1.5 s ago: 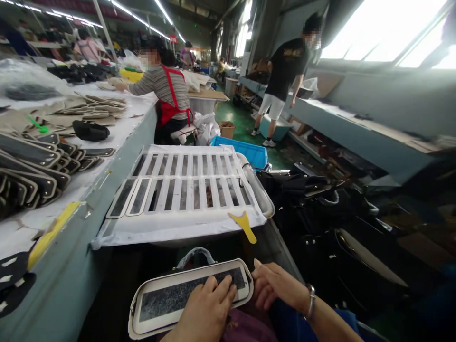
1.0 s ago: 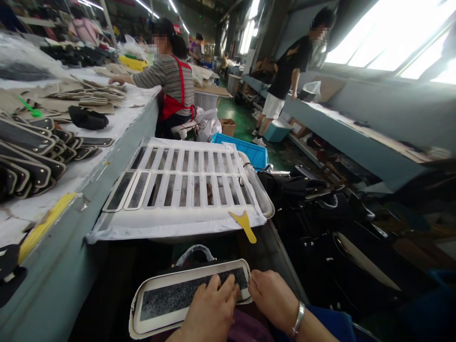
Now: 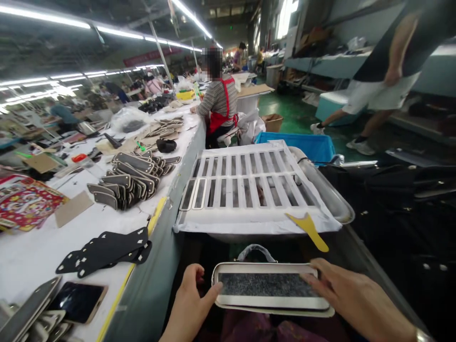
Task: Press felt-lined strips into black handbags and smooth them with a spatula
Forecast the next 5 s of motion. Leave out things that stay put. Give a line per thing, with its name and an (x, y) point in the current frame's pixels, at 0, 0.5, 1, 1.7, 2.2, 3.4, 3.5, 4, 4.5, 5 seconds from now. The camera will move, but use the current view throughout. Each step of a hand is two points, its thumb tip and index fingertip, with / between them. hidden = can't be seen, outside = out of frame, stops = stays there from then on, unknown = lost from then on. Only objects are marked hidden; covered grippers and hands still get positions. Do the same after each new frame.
black handbag with felt-lined base strip: (269, 286) (270, 287) (277, 283) (280, 283) (282, 289) (284, 293) (284, 292) (271, 285) (269, 286) (263, 285)
left hand: (218, 280)/(210, 276) (216, 288)/(213, 300) (223, 281)/(215, 299) (224, 278)/(209, 292) (274, 273)/(282, 271) (287, 276)/(295, 268) (288, 275)/(295, 268) (252, 275)/(271, 269) unknown
right hand: (301, 282)/(302, 281) (233, 298)/(223, 285) (236, 295)/(227, 281) (240, 298)/(226, 277) (313, 268)/(305, 270) (304, 279)/(298, 274) (302, 278)/(298, 274) (291, 272)/(275, 266) (265, 267)/(260, 274) (242, 265)/(243, 273)

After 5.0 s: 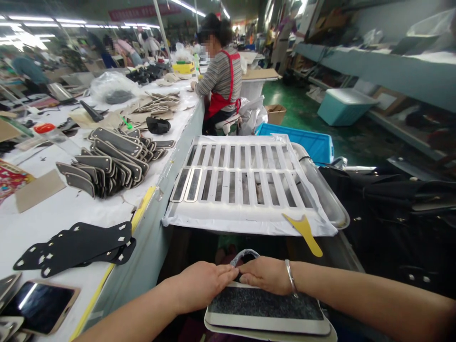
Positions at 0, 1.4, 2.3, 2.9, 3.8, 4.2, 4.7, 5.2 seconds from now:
black handbag with felt-lined base strip: (264, 303) (272, 306) (268, 310) (271, 310) (267, 304) (266, 302) (272, 293) (277, 286)
yellow plastic spatula: (304, 231) (304, 231) (304, 231) (304, 231) (304, 231) (304, 231) (308, 234) (316, 218)
left hand: (220, 286)/(240, 274) (305, 340)/outside (302, 330)/(302, 326) (273, 330)/outside (219, 324)/(223, 330) (205, 321)/(208, 324) unknown
right hand: (241, 278)/(240, 285) outside/(336, 341) outside/(322, 338) outside/(289, 330) outside/(236, 314) outside/(212, 314) (334, 262)/(333, 244) (346, 231)/(341, 244)

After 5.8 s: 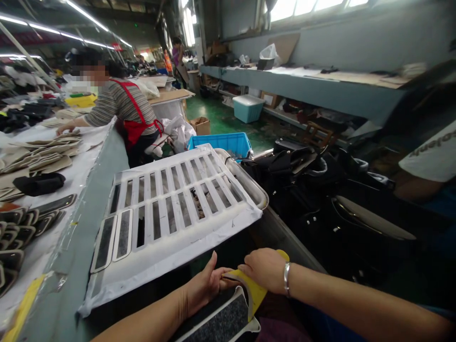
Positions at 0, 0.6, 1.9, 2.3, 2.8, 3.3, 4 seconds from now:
black handbag with felt-lined base strip: (214, 321) (212, 328) outside outside outside outside outside
yellow plastic spatula: (255, 287) (254, 291) (284, 299) outside (265, 325) (264, 329) (250, 319)
left hand: (217, 253)/(241, 277) (226, 272)/(232, 294) (247, 295)/(248, 299) (255, 338)/(237, 283) (241, 336)/(233, 280) outside/(241, 281) outside/(234, 283)
right hand: (243, 266)/(252, 274) (227, 270)/(238, 277) (283, 282)/(283, 308) outside (276, 335)/(280, 326) (265, 327)/(271, 326) (248, 321)/(251, 319)

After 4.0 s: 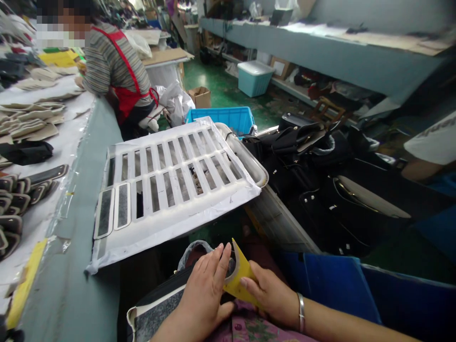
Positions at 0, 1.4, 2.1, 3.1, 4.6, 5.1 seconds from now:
black handbag with felt-lined base strip: (175, 304) (177, 307) (174, 304) (177, 304) (179, 305) (197, 294)
yellow plastic spatula: (244, 278) (239, 257) (249, 250) hidden (144, 287) (143, 295)
left hand: (225, 299)/(231, 249) (232, 286)/(223, 249) (234, 300)/(222, 252) (236, 295)/(225, 250) outside/(145, 294) (121, 326)/(149, 304)
right hand: (243, 279)/(245, 279) (228, 262)/(230, 252) (234, 263)/(233, 253) unknown

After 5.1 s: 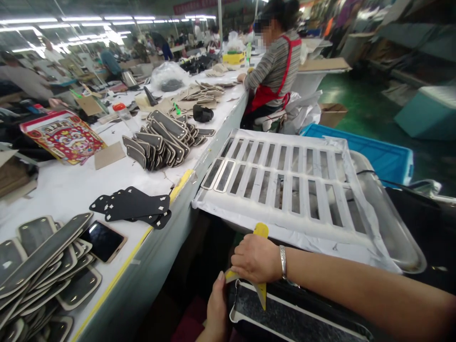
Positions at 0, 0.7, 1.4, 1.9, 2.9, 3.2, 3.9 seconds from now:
black handbag with felt-lined base strip: (292, 318) (280, 298) (299, 329) (304, 332) (307, 311) (310, 314) (320, 328)
yellow plastic spatula: (256, 271) (282, 280) outside outside (246, 325) (247, 332) outside
left hand: (220, 271)/(232, 273) (247, 267)/(253, 262) (233, 278)/(245, 271) (217, 274)/(245, 270) (236, 267)/(246, 263) (247, 272)/(253, 269) (268, 277)/(259, 283)
right hand: (232, 269)/(241, 265) (259, 273)/(263, 276) outside (236, 335)/outside (244, 320)/(227, 326) (245, 321)/(229, 322) (245, 334)/(234, 334)

